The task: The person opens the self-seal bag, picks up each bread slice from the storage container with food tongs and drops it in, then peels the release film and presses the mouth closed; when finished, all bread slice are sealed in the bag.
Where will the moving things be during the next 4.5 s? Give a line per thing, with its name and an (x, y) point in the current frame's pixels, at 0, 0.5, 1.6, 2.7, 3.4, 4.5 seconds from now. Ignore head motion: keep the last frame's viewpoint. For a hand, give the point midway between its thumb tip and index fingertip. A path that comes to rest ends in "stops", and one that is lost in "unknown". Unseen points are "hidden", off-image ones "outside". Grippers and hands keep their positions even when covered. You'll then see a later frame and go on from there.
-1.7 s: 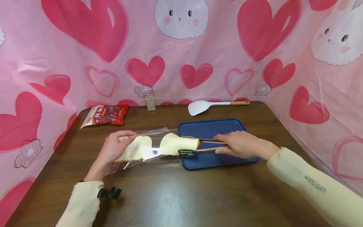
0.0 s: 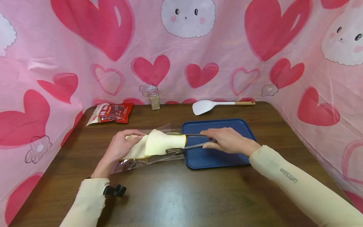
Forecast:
metal food tongs: (199, 141) (193, 143) (180, 142) (169, 144) stops
white bread slice with orange crust: (164, 143) (158, 146) (150, 144) (142, 145) stops
right hand: (202, 143) (195, 144) (183, 143) (173, 143) stops

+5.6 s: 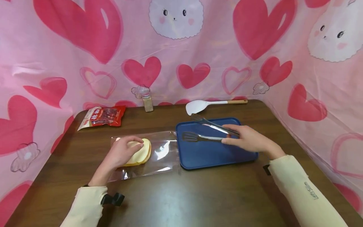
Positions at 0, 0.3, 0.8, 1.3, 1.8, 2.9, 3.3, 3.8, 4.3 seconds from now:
clear self-seal plastic bag: (147, 156) (147, 156) (147, 156) (149, 157) (151, 159) (152, 140) (156, 136) (153, 130) (152, 127)
metal food tongs: (217, 133) (261, 125) (279, 134) (277, 139) (275, 141) (273, 144) stops
white bread slice with orange crust: (136, 152) (136, 152) (136, 152) (137, 150) (137, 152) (134, 149) (141, 146) (147, 144) (148, 143)
white bread slice with orange crust: (138, 162) (138, 162) (138, 162) (141, 162) (139, 164) (149, 140) (153, 132) (149, 125) (147, 126)
left hand: (141, 144) (143, 143) (146, 131) (152, 137) (148, 141) (136, 124) (138, 120) (130, 121) (122, 124)
right hand: (223, 135) (266, 131) (285, 141) (284, 145) (281, 149) (218, 129) (172, 145) (169, 128) (168, 123)

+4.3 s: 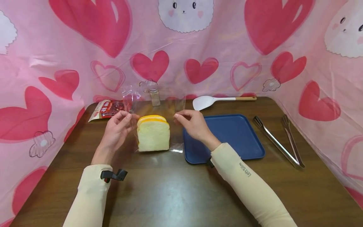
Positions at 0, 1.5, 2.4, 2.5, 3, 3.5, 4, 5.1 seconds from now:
clear self-seal plastic bag: (158, 120) (156, 119) (154, 126) (155, 125) (154, 126) (154, 126) (153, 124) (157, 121)
white bread slice with orange crust: (153, 118) (150, 118) (140, 124) (141, 124) (143, 124) (143, 123) (148, 123) (150, 122)
thin clear release film strip: hidden hidden hidden hidden hidden hidden (146, 98) (177, 89)
left hand: (129, 116) (124, 99) (135, 100) (136, 101) (141, 104) (143, 105) (143, 104) (131, 102)
right hand: (174, 117) (177, 112) (132, 99) (133, 100) (138, 105) (140, 103) (147, 94) (198, 71)

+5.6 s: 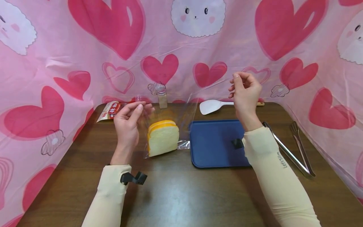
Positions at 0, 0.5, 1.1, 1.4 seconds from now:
thin clear release film strip: (207, 90) (219, 89) (227, 88) hidden
right hand: (235, 72) (251, 73) (262, 73) unknown

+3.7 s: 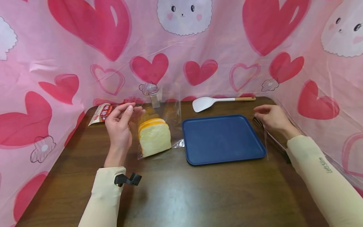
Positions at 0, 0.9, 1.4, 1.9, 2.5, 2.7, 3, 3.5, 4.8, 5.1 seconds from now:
thin clear release film strip: (266, 140) (266, 141) (265, 142) (268, 149) (269, 149) (269, 151) stops
right hand: (256, 113) (258, 113) (254, 112) (248, 127) (254, 127) (254, 129) (256, 132) (257, 130) (175, 95) (180, 96)

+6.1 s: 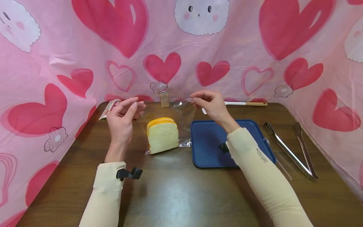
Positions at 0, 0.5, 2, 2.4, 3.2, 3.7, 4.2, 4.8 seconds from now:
right hand: (192, 97) (193, 96) (196, 97) (195, 97) (153, 106) (159, 113) (179, 112) (191, 108)

